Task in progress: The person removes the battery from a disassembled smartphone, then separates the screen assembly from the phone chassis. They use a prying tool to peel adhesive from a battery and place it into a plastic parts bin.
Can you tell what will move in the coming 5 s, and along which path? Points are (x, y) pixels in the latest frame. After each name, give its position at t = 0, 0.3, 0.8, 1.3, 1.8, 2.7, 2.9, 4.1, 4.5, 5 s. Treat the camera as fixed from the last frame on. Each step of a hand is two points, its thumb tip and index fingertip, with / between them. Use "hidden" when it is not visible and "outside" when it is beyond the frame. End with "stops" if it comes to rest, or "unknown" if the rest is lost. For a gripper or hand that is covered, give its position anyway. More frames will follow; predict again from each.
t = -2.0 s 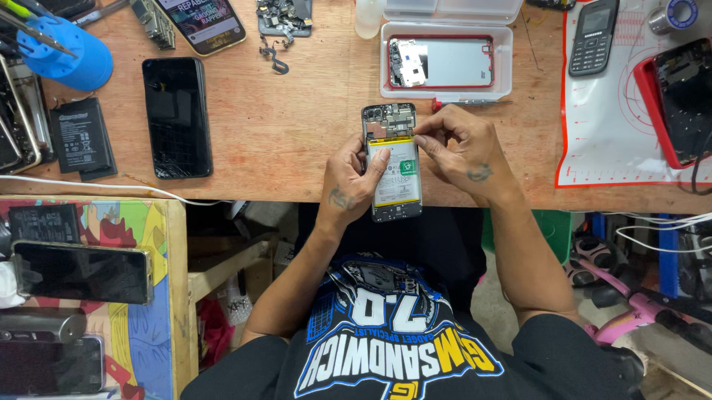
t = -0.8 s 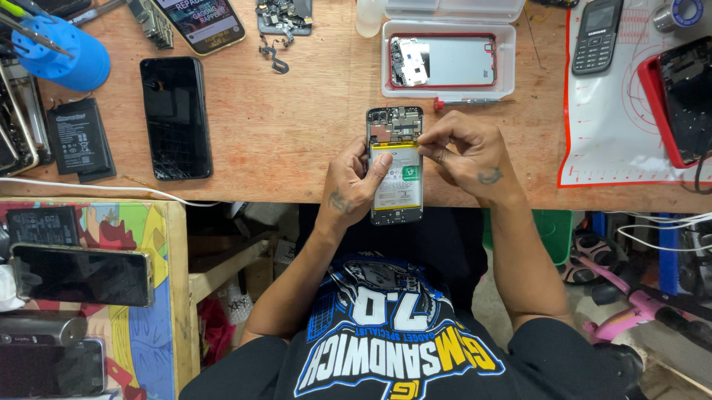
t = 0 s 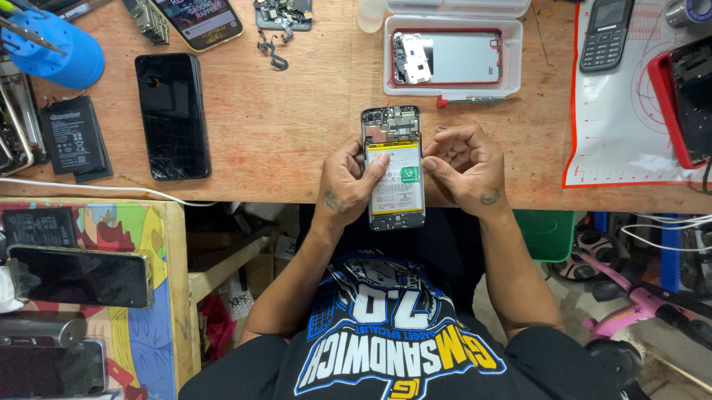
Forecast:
opened smartphone with exposed battery: (394, 168) (393, 170) (393, 168) (390, 165) (390, 164) (388, 159) (388, 157) (376, 157) stops
left hand: (386, 158)/(388, 142) (385, 159)/(385, 142) (388, 159)/(384, 139) (390, 157)/(384, 142) (391, 156)/(382, 143) (393, 153)/(380, 140) (392, 154)/(381, 139) (390, 150)/(377, 136) (389, 151)/(375, 138) (387, 150)/(373, 131)
right hand: (427, 160)/(439, 139) (428, 162)/(439, 142) (413, 184)/(428, 148) (407, 174)/(427, 148) (412, 162)/(421, 151) (408, 165)/(416, 164) (418, 161)/(423, 157) (400, 157)/(407, 155) (406, 158)/(412, 157) (419, 144)/(418, 145)

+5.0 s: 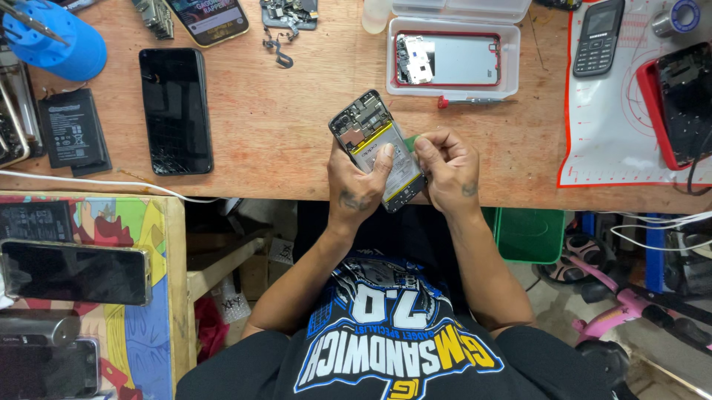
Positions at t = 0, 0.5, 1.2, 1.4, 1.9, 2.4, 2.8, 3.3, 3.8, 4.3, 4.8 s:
opened smartphone with exposed battery: (378, 151) (372, 145) (377, 146) (378, 146) (390, 146) (397, 139) (399, 137) (399, 140) (405, 146) (406, 154) (407, 164)
left hand: (390, 146)/(377, 128) (386, 140)/(367, 127) (389, 141)/(373, 120) (390, 140)/(376, 120) (392, 154)/(404, 108) (403, 169)/(417, 99) (402, 167)/(417, 97) (403, 165)/(426, 103) (404, 165)/(433, 101) (407, 174)/(432, 114) (406, 183)/(436, 106)
right hand: (421, 142)/(420, 143) (410, 155)/(416, 151) (423, 155)/(419, 147) (396, 164)/(416, 145) (433, 140)/(427, 142) (425, 135)/(425, 138) (427, 134)/(431, 135) (441, 134)/(438, 131) (441, 129)/(437, 133) (434, 129)/(438, 128) (437, 137)/(428, 132)

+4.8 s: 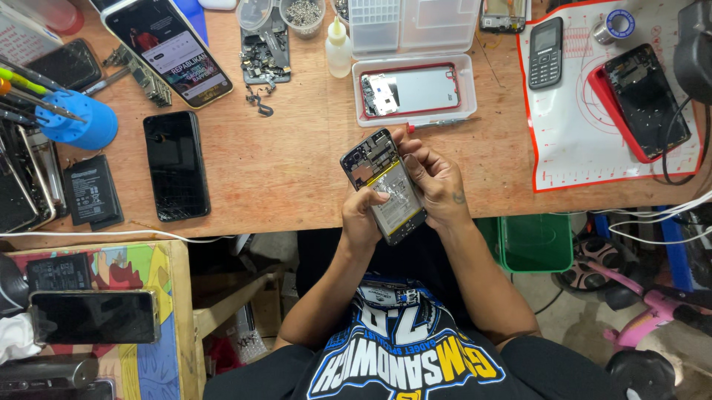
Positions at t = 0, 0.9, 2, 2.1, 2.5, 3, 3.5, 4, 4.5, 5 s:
opened smartphone with exposed battery: (384, 186) (379, 176) (377, 190) (377, 190) (373, 188) (373, 183) (370, 186) (369, 187) (376, 188) (359, 181)
left hand: (379, 202)/(399, 132) (380, 192)/(387, 126) (369, 204)/(393, 136) (369, 204)/(391, 139) (365, 204)/(382, 143) (373, 195)/(382, 140) (360, 191)/(380, 138) (355, 187)/(386, 134) (371, 189)/(388, 138) (343, 173)/(372, 129)
right hand: (411, 159)/(402, 155) (402, 177)/(418, 176) (420, 177)/(418, 178) (418, 175)/(416, 176) (414, 176)/(413, 174) (400, 176)/(406, 174) (402, 200)/(416, 176) (412, 189)/(408, 186) (400, 185)/(407, 181) (390, 196)/(391, 183)

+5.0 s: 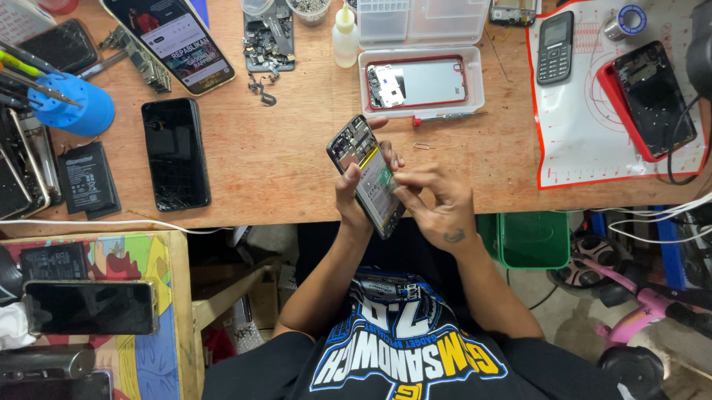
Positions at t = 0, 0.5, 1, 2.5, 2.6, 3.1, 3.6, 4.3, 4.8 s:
opened smartphone with exposed battery: (367, 176) (375, 175) (375, 169) (385, 171) (385, 171) (383, 175) (385, 177) (380, 174) (387, 169)
left hand: (352, 168)/(381, 122) (356, 163)/(394, 112) (341, 150)/(400, 148) (367, 156)/(405, 163) (364, 154)/(405, 161) (362, 149)/(401, 168) (363, 149)/(406, 170) (351, 154)/(401, 161) (371, 155)/(409, 155)
right hand: (397, 192)/(399, 178) (420, 185)/(418, 188) (414, 178)/(411, 177) (394, 179)/(408, 176) (400, 173)/(409, 180) (399, 177)/(406, 184) (404, 180)/(418, 187) (411, 178)/(414, 185) (403, 173)/(400, 155)

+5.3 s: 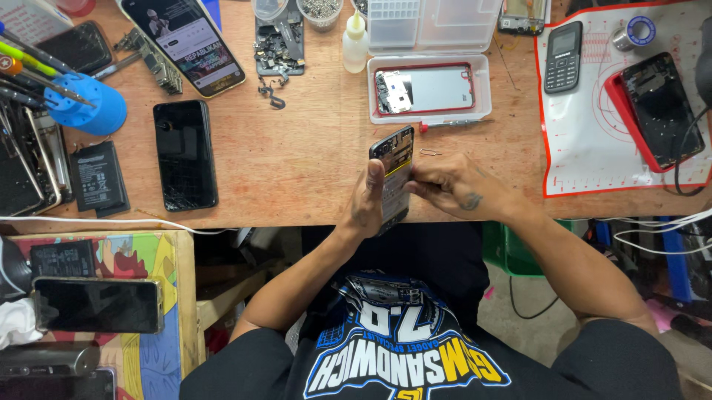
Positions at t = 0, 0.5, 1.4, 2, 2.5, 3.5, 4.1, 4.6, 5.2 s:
left hand: (371, 173)/(411, 171) (363, 163)/(414, 171) (360, 163)/(410, 174) (353, 155)/(406, 165) (357, 168)/(407, 162) (359, 166)/(413, 178) (359, 161)/(412, 172) (360, 162)/(414, 160) (364, 167)/(415, 162)
right hand: (409, 190)/(407, 183) (412, 191)/(419, 192) (415, 194)/(428, 202) (408, 184)/(423, 185) (414, 180)/(403, 166) (414, 197)/(426, 203) (414, 189)/(428, 199) (407, 204)/(421, 174) (412, 192)/(407, 181)

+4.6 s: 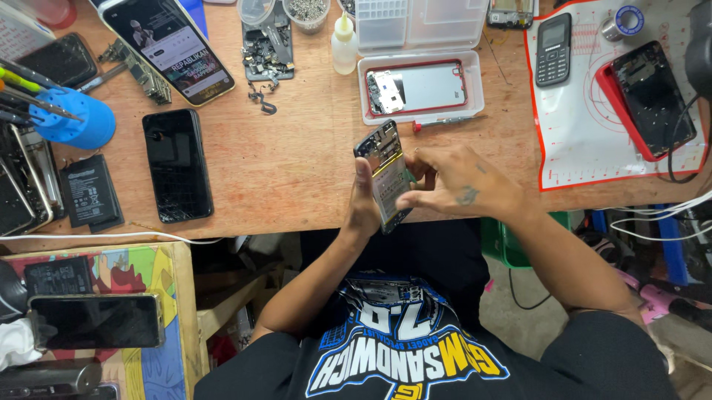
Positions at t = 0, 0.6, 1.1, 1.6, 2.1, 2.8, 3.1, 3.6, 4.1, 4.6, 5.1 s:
opened smartphone with exposed battery: (386, 176) (387, 181) (385, 188) (390, 203) (393, 203) (396, 207) (395, 206) (394, 207) (395, 207) (388, 173) (389, 177)
left hand: (354, 164)/(408, 160) (359, 170)/(409, 162) (401, 191)/(405, 176) (398, 207)/(404, 201) (399, 206)/(401, 204) (400, 212)/(406, 202) (396, 208)/(405, 203) (395, 208)/(407, 200) (394, 209)/(409, 195) (391, 166)/(411, 153) (391, 176)/(407, 157)
right hand: (403, 204)/(416, 174) (407, 193)/(402, 181) (406, 191)/(412, 194) (412, 204)/(419, 214) (413, 202)/(422, 214) (418, 211)/(437, 219) (417, 210)/(439, 218) (417, 212)/(437, 220) (420, 209)/(440, 216) (413, 176)/(422, 186) (409, 180)/(426, 193)

